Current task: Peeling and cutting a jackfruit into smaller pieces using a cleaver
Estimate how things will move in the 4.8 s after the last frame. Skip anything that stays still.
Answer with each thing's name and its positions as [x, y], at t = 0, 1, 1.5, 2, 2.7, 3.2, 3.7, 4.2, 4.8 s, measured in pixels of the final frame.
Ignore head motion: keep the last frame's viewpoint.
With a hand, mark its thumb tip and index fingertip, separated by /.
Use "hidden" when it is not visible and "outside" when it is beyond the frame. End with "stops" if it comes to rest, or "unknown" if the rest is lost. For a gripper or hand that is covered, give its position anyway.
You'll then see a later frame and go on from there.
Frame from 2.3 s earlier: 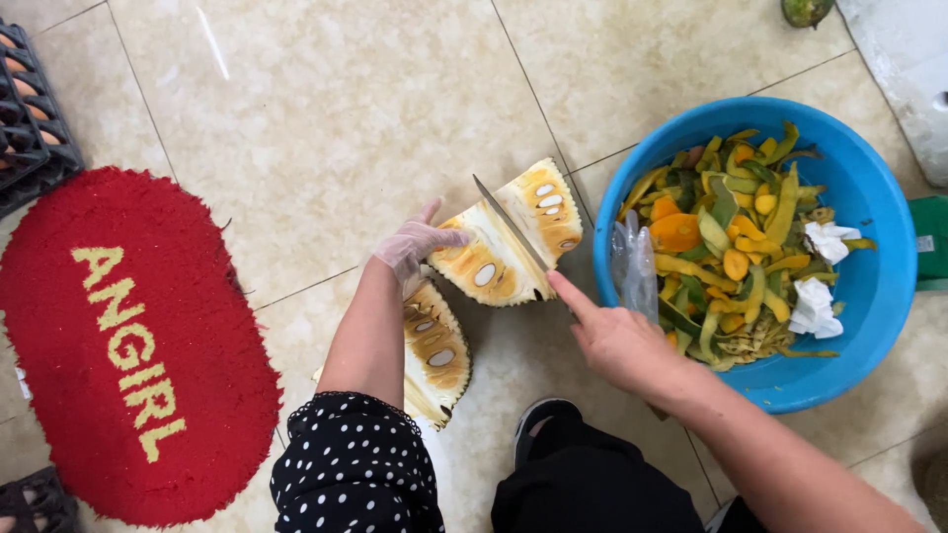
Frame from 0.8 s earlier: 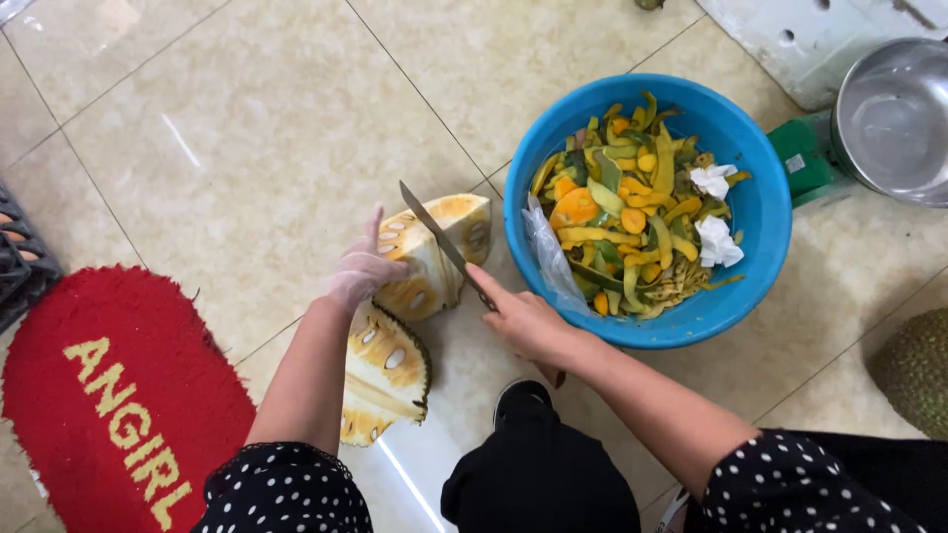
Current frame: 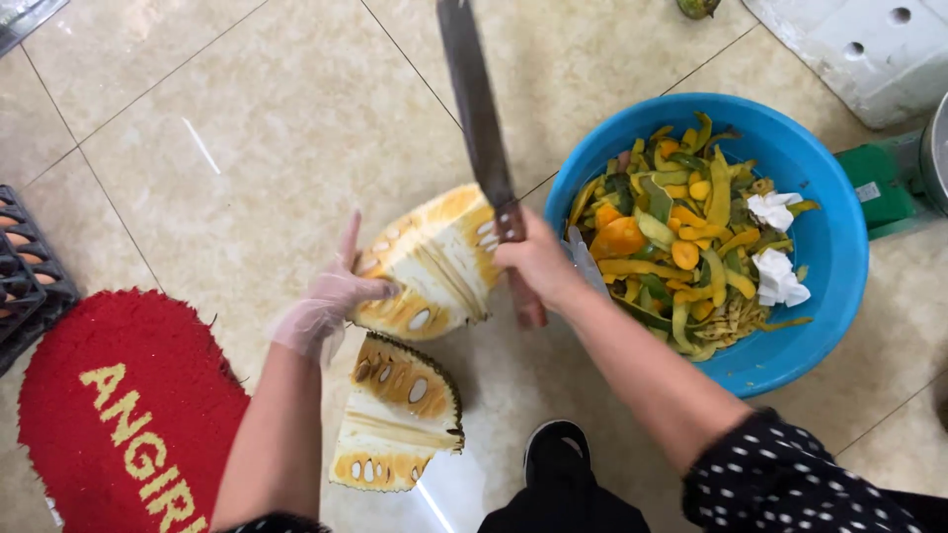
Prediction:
long knife with wooden handle: [493, 170] [811, 356] [789, 365] [750, 345] [754, 350] [757, 386] [743, 365] [740, 348] [727, 353]
cut jackfruit wedge: [432, 266] [706, 291] [703, 294] [702, 292] [700, 291] [697, 299] [699, 289] [717, 256] [693, 264]
left hand: [408, 298]/[363, 212] [667, 306]/[632, 235] [668, 309]/[631, 236] [668, 304]/[637, 233] [669, 302]/[631, 220] [667, 293]/[620, 208] [658, 288]/[622, 202] [688, 249]/[660, 140] [643, 265]/[621, 166]
right hand: [500, 262]/[492, 228] [817, 427]/[834, 358] [799, 454]/[802, 382] [762, 406]/[752, 344] [778, 418]/[754, 348] [783, 457]/[758, 386] [758, 419]/[740, 354] [735, 372]/[730, 307] [730, 426]/[725, 355]

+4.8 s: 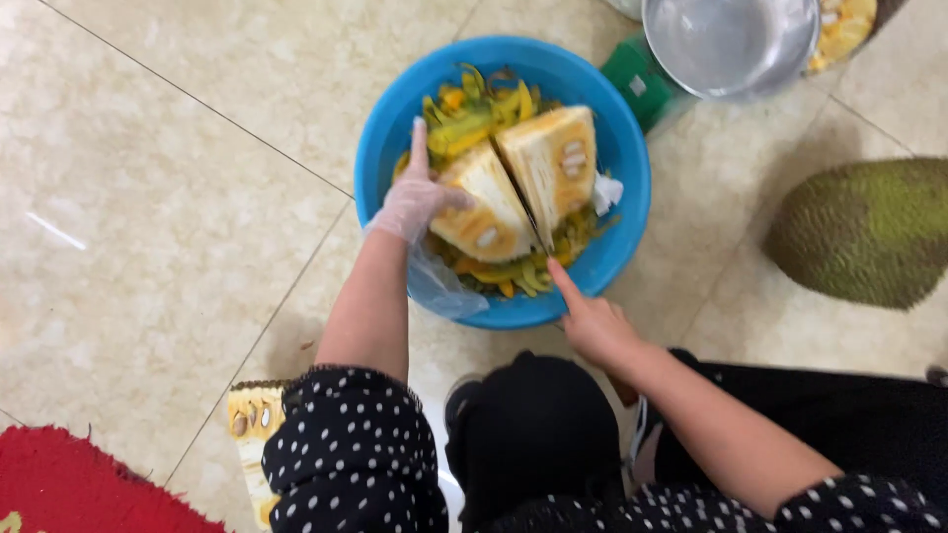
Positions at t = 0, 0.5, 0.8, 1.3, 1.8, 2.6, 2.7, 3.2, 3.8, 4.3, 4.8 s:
long knife with wooden handle: [552, 261] [563, 273] [572, 280] [573, 277] [530, 236] [522, 253] [520, 252] [536, 269] [552, 291] [552, 287] [535, 279]
cut jackfruit wedge: [515, 190] [517, 194] [535, 210] [531, 211] [491, 160] [494, 182] [494, 191] [469, 208] [459, 210] [472, 208] [462, 221]
left hand: [472, 208]/[419, 121] [474, 208]/[420, 134] [506, 221]/[450, 148] [541, 183]/[479, 157] [493, 159]/[424, 84] [492, 220]/[427, 137] [497, 227]/[431, 145] [502, 225]/[438, 149] [471, 217]/[406, 147] [500, 244]/[479, 143] [476, 256]/[452, 172]
right hand: [571, 323]/[554, 263] [588, 321]/[561, 268] [593, 338]/[569, 280] [599, 340]/[575, 285] [555, 286]/[533, 229] [545, 317]/[526, 254] [540, 313]/[522, 251] [554, 314]/[529, 260] [578, 334]/[539, 284] [560, 323]/[547, 260] [547, 327]/[529, 265]

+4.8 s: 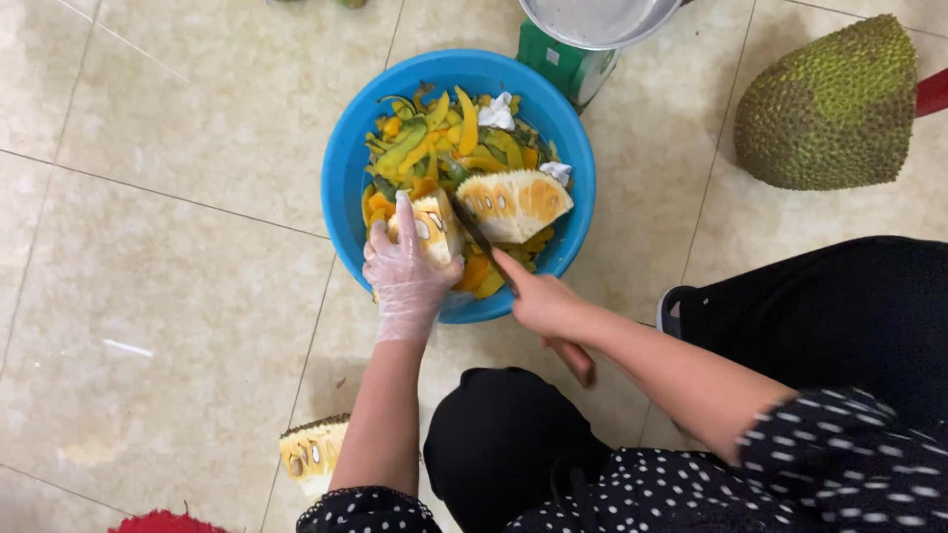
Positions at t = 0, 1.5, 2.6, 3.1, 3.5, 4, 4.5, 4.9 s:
long knife with wooden handle: [501, 266] [529, 307] [516, 297] [511, 302] [508, 300] [518, 298] [572, 247] [631, 225]
cut jackfruit wedge: [427, 234] [413, 235] [426, 246] [423, 225] [412, 208] [379, 200] [369, 174] [393, 189]
left hand: [453, 261]/[399, 195] [402, 199]/[322, 163] [436, 225]/[364, 174] [467, 240]/[392, 162] [454, 225]/[375, 139] [408, 209]/[321, 129] [370, 152]/[260, 94] [396, 182]/[322, 117]
right hand: [522, 307]/[494, 255] [541, 344]/[516, 282] [543, 329]/[507, 280] [528, 328]/[489, 276] [527, 325]/[490, 276] [546, 328]/[508, 283] [584, 293]/[559, 213] [641, 276]/[626, 197]

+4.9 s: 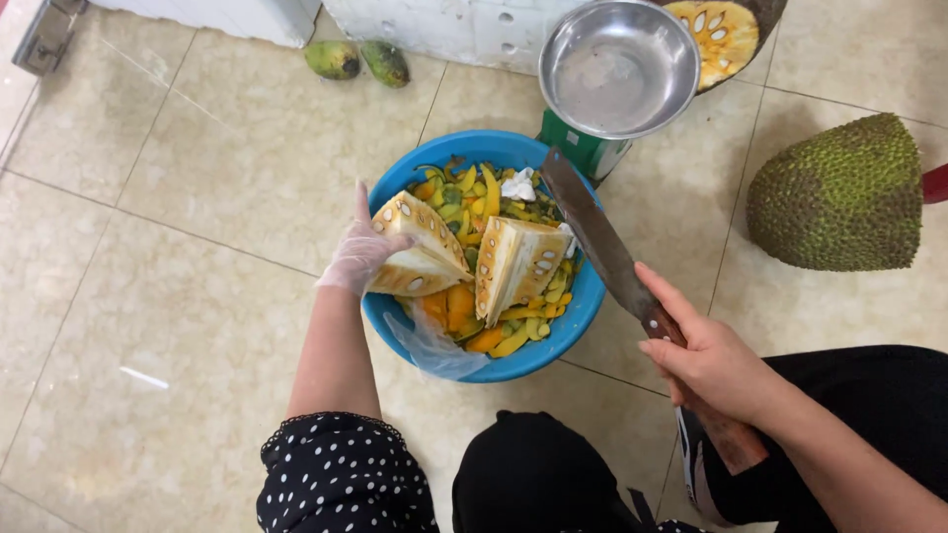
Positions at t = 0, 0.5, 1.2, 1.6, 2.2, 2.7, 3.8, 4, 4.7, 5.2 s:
long knife with wooden handle: [640, 299] [604, 286] [516, 396] [532, 360] [603, 281] [657, 311] [621, 301] [630, 295] [641, 301] [639, 299]
left hand: [421, 244]/[359, 184] [166, 458]/[169, 443] outside outside [414, 394]/[373, 378] [493, 364]/[504, 359] [386, 341]/[400, 330] [469, 308]/[456, 281] [528, 253]/[508, 203] [545, 262]/[519, 206]
right hand: [649, 349]/[635, 272] [611, 346]/[618, 323] [518, 433]/[519, 417] [510, 376]/[518, 365] [601, 327]/[608, 314] [651, 350]/[665, 360] [634, 355]/[644, 354] [641, 355]/[648, 351] stops

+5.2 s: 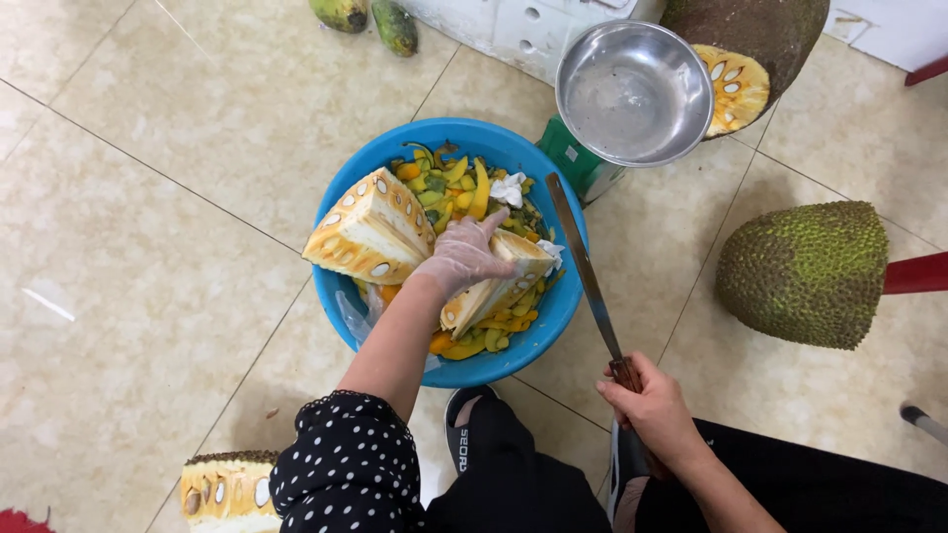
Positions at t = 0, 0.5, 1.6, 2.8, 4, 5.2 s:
long knife with wooden handle: [607, 329] [614, 324] [612, 315] [577, 303] [608, 377] [609, 336]
cut jackfruit wedge: [496, 278] [496, 261] [529, 247] [530, 249] [540, 245] [520, 244]
left hand: [521, 272]/[505, 209] [498, 249]/[455, 206] [522, 200]/[514, 186] [519, 195]/[513, 189] [528, 187]/[520, 181] [484, 202]/[491, 214]
right hand: [601, 383]/[607, 383] [606, 379]/[613, 378] [611, 349]/[609, 287] [570, 334]/[570, 270] [613, 402]/[588, 336] [603, 366]/[600, 305]

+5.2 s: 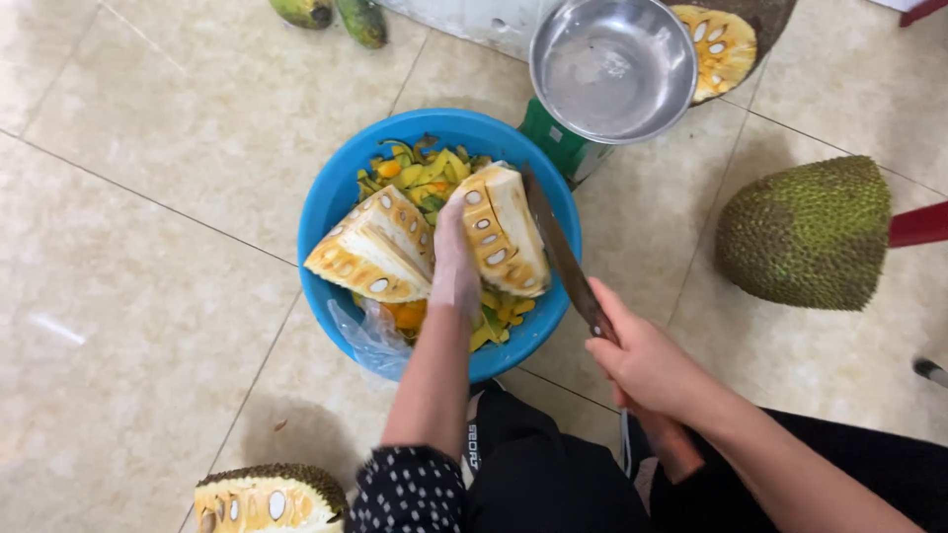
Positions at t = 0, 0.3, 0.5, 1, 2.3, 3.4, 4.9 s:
long knife with wooden handle: [595, 315] [583, 256] [580, 244] [603, 300] [560, 286] [554, 317] [560, 317]
cut jackfruit wedge: [502, 230] [444, 172] [446, 181] [512, 230] [508, 234] [509, 235] [498, 223]
left hand: [458, 192]/[470, 203] [407, 178]/[398, 165] [405, 181]/[405, 183] [502, 217]/[460, 207] [511, 218]/[481, 199] [506, 222]/[480, 205] [477, 211]/[470, 226]
right hand: [591, 347]/[585, 285] [589, 294]/[568, 225] [587, 279]/[564, 218] [603, 331]/[591, 263] [558, 310]/[541, 253] [556, 348]/[542, 287] [570, 361]/[552, 292]

